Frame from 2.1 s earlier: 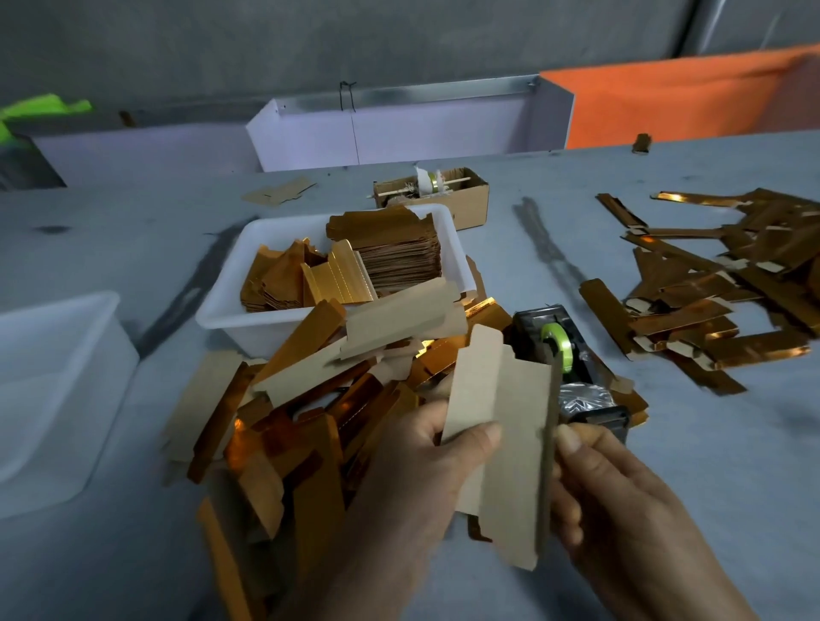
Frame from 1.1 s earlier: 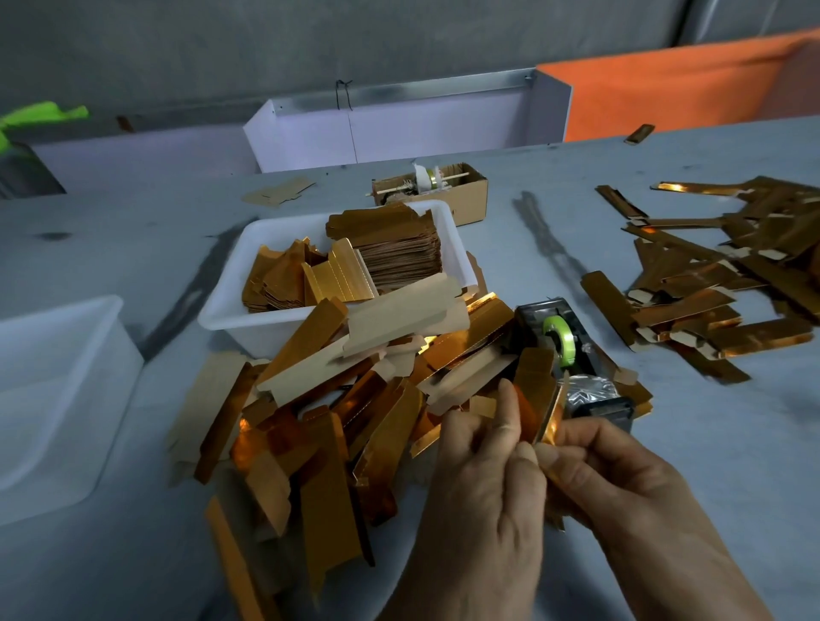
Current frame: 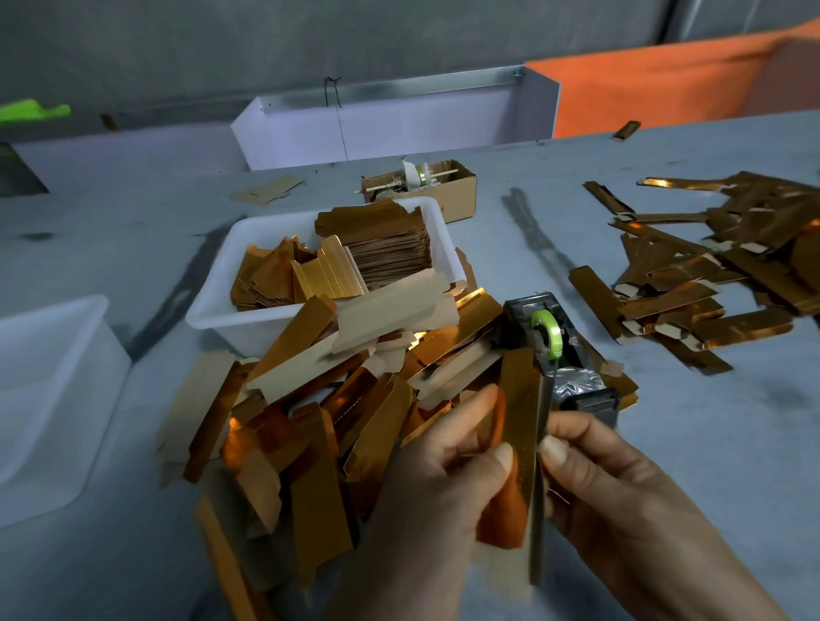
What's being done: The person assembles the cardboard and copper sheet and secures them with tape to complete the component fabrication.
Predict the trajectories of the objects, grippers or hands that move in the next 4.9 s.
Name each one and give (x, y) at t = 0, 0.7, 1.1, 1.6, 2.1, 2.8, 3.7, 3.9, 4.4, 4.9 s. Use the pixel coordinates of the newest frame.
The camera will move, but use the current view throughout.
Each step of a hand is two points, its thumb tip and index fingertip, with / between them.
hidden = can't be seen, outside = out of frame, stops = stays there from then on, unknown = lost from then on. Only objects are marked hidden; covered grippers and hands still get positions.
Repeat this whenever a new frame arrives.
gold foil cardboard blank: (515, 461) (524, 470) (513, 441) (519, 421) (520, 431) (529, 440) (505, 462) (514, 456) (523, 442) (532, 435)
left hand: (519, 453)/(515, 384) (544, 463)/(554, 434) (545, 447)/(534, 413) (541, 442)/(548, 435) (551, 459)/(572, 396) (532, 481)/(534, 377) (515, 468)/(492, 437) (520, 466)/(498, 432) (530, 442)/(515, 409) (539, 433)/(527, 398)
right hand: (538, 466)/(510, 446) (545, 463)/(543, 443) (585, 458)/(562, 448) (563, 475)/(541, 463) (545, 462)/(514, 453) (538, 477)/(525, 449) (574, 376)/(576, 392) (573, 364)/(576, 380) (586, 392)/(591, 413) (585, 415)/(585, 424)

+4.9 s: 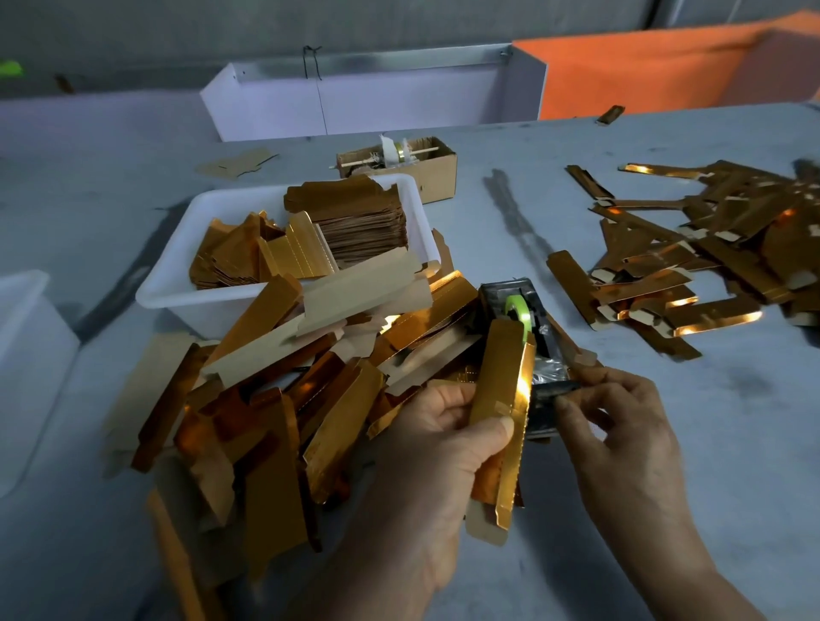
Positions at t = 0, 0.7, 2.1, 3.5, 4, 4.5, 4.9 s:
gold foil cardboard blank: (501, 423) (496, 415) (491, 421) (617, 377) (747, 320) stops
left hand: (508, 420)/(497, 384) (503, 417)/(494, 390) (492, 424)/(525, 412) (433, 392)/(434, 354) (410, 367)/(407, 355) (415, 391)/(418, 378) (460, 428)/(446, 370)
right hand: (556, 402)/(555, 411) (539, 452)/(520, 446) (478, 450)/(521, 407) (627, 407)/(610, 422) (611, 412)/(578, 401) (454, 387)/(444, 395) (467, 354)/(444, 351)

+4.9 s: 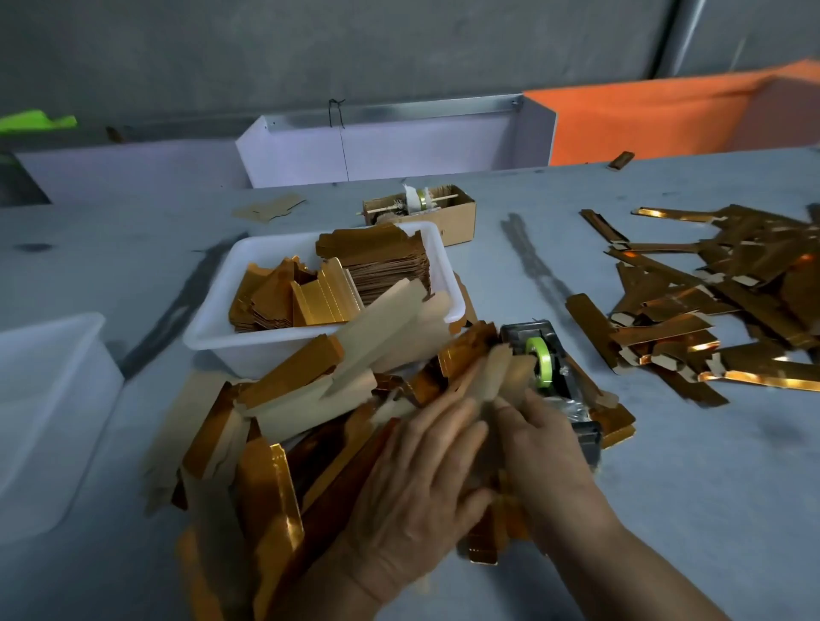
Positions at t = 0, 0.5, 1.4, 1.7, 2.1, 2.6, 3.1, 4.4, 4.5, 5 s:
gold foil cardboard blank: (493, 403) (536, 436) (499, 469) (513, 496) (520, 508) (514, 510) (484, 541) (521, 484) stops
heap of loose gold cardboard blanks: (314, 435) (289, 436) stops
left hand: (489, 474)/(475, 416) (384, 394)/(404, 388) (488, 463)/(504, 450) (493, 451)/(500, 459) (498, 486)/(518, 475) (507, 474)/(499, 475) (480, 513)/(476, 510) (498, 453)/(513, 458) (499, 452)/(514, 458) (503, 449)/(512, 460)
right hand: (494, 400)/(473, 397) (547, 428)/(548, 406) (516, 498)/(483, 466) (518, 494)/(507, 479) (523, 498)/(520, 495) (536, 460)/(500, 492) (503, 539)/(487, 545) (578, 438)/(577, 458) (577, 442)/(578, 459) (609, 472)/(584, 467)

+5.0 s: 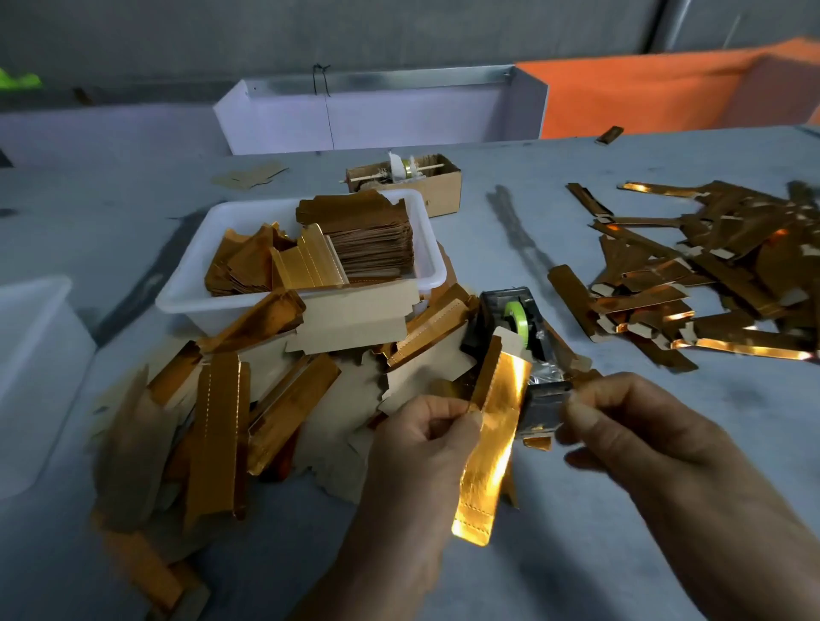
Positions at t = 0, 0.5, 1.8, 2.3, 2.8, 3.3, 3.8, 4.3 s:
gold foil cardboard blank: (492, 435) (491, 441) (509, 462) (508, 490) (544, 432) (678, 316) stops
gold foil cardboard blank: (428, 371) (428, 371) (428, 371) (428, 371) (428, 371) (408, 342) (456, 420) (485, 448)
left hand: (478, 406)/(486, 416) (481, 408)/(486, 405) (490, 437)/(513, 428) (489, 463)/(501, 451) (470, 388)/(477, 393) (386, 353)/(384, 366) (432, 402)/(445, 469) (487, 449)/(474, 435)
right hand: (575, 419)/(553, 417) (533, 426)/(482, 408) (488, 430)/(514, 398) (522, 496)/(506, 469) (562, 444)/(540, 432) (605, 386)/(593, 363) (452, 441)/(441, 448) (483, 470)/(469, 471)

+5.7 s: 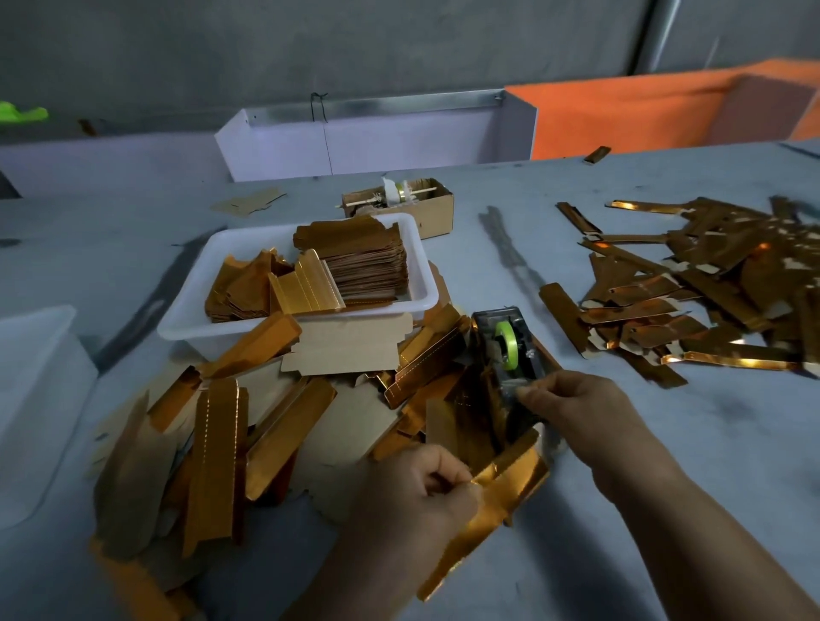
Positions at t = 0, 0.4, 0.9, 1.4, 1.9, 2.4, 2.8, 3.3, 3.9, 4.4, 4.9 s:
gold foil cardboard blank: (487, 510) (522, 490) (541, 487) (499, 451) (480, 444) (490, 449) (488, 465) (498, 442) (481, 502) (517, 457) (643, 311)
left hand: (477, 479)/(477, 480) (511, 463)/(504, 484) (509, 481)/(522, 477) (488, 427)/(488, 434) (463, 427)/(466, 428) (481, 435)/(490, 434) (494, 437)/(493, 433) (481, 453)/(480, 468) (456, 475)/(453, 489) (420, 413)/(435, 454) (415, 366)/(400, 335)
right hand: (518, 384)/(519, 402) (533, 371)/(530, 395) (535, 415)/(536, 435) (592, 400)/(576, 415) (490, 447)/(463, 445) (481, 434)/(508, 405) (478, 437)/(509, 415) (472, 463)/(511, 437) (454, 519)/(458, 507) (515, 457)/(498, 439) (586, 344)/(579, 324)

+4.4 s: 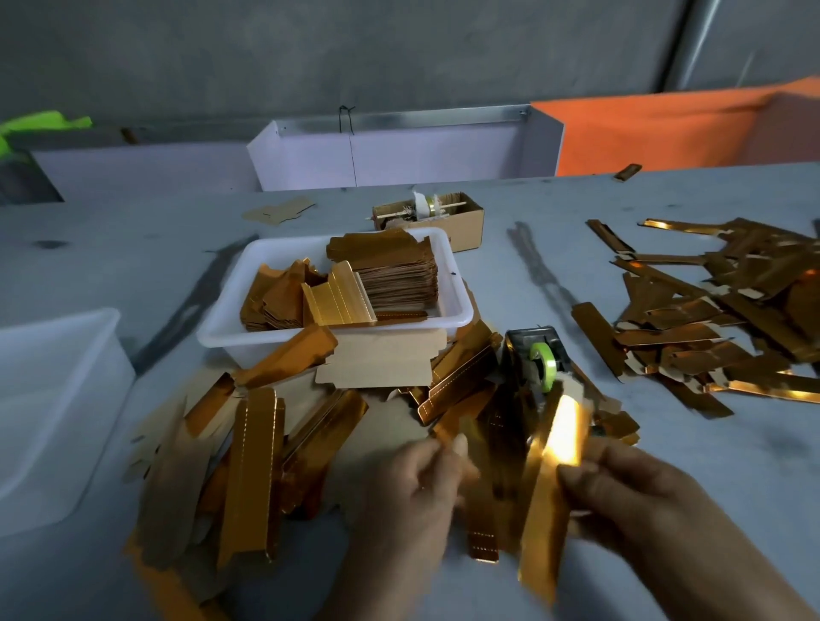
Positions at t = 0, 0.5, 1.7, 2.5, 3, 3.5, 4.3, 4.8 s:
gold foil cardboard blank: (553, 484) (688, 337) stops
gold foil cardboard blank: hidden hidden (511, 415) (526, 442) (546, 462) (495, 484) (498, 508) (478, 457)
gold foil cardboard blank with folded edge: hidden hidden (466, 368) (375, 419) stops
left hand: (460, 434)/(474, 477) (447, 383)/(433, 351) (485, 418)/(473, 393) (521, 443)/(494, 381) (562, 489)/(562, 435) (497, 474)/(495, 466) (508, 492)/(488, 463) (478, 442)/(475, 435)
right hand: (562, 487)/(542, 466) (636, 372)/(627, 349) (508, 424)/(523, 405) (580, 440)/(552, 438) (557, 476)/(546, 478) (496, 497)/(501, 476) (506, 460)/(496, 451) (559, 411)/(562, 390)

